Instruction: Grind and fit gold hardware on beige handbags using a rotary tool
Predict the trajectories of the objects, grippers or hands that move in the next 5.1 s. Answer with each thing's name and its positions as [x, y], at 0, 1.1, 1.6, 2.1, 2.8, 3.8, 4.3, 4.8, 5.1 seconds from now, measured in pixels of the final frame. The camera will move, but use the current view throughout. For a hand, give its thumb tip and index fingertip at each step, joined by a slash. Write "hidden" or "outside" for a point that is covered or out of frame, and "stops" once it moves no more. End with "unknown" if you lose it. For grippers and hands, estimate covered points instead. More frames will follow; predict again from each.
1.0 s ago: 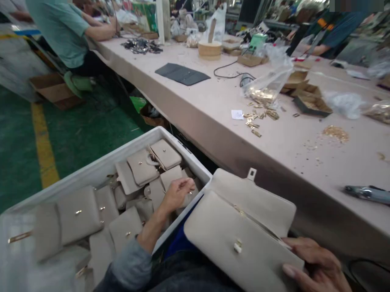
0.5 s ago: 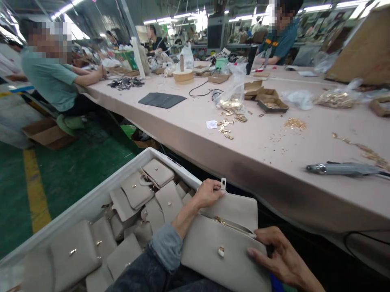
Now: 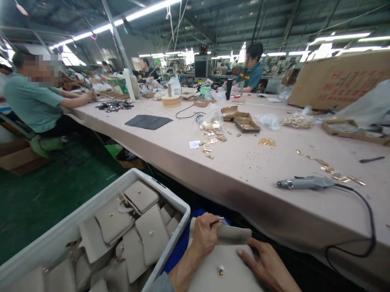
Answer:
beige flap handbag: [222, 264] hidden hidden [232, 249] [223, 270] [221, 274] [221, 273] [223, 274] [227, 271]
small gold hardware plate: hidden hidden [359, 175] [298, 202] [232, 237] [223, 249] [224, 244] [228, 246] [229, 237]

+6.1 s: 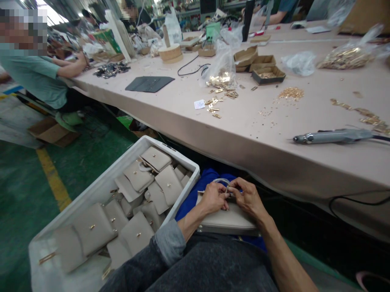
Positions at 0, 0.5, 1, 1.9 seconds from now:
left hand: [230, 196]/[232, 199] [228, 191]/[229, 200] [227, 192]/[224, 202] [230, 199]/[232, 200]

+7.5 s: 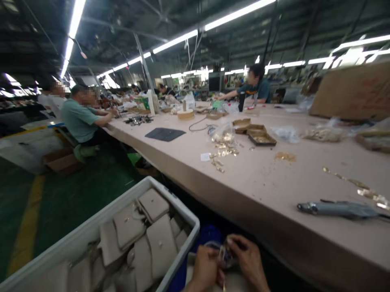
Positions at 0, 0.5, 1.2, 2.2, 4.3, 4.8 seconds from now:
beige flap handbag: [224, 277] outside outside outside hidden hidden
gray corded rotary tool: [338, 209] [338, 209] [338, 209] [338, 209] [326, 196] [313, 180]
right hand: [229, 242]/[227, 241] [228, 250]/[226, 250] [225, 248]/[224, 248] [227, 252]/[224, 250] [332, 180]/[335, 184] [318, 165]/[323, 173]

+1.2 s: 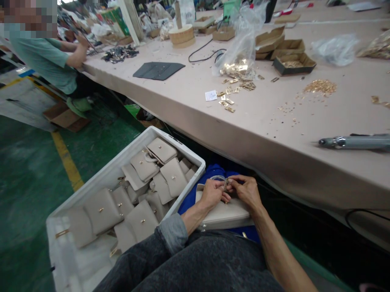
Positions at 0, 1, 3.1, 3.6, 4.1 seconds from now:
beige flap handbag: [225, 211] [226, 212] hidden hidden [235, 194]
gray corded rotary tool: [360, 143] [360, 143] [362, 131] [352, 114] [351, 113]
right hand: [228, 179]/[227, 179] [230, 182]/[227, 180] outside [381, 88]/[381, 100] [366, 93]/[375, 100]

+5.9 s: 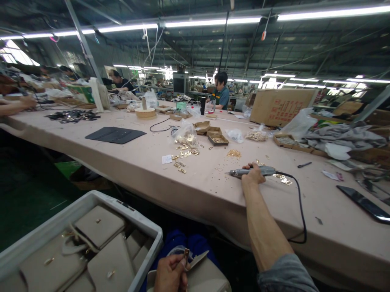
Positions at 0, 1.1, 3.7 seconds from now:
beige flap handbag: [198, 276] outside hidden
gray corded rotary tool: [252, 172] [209, 242] [249, 165]
right hand: [254, 162]/[257, 167] [198, 228]/[203, 232] [250, 156]/[253, 161]

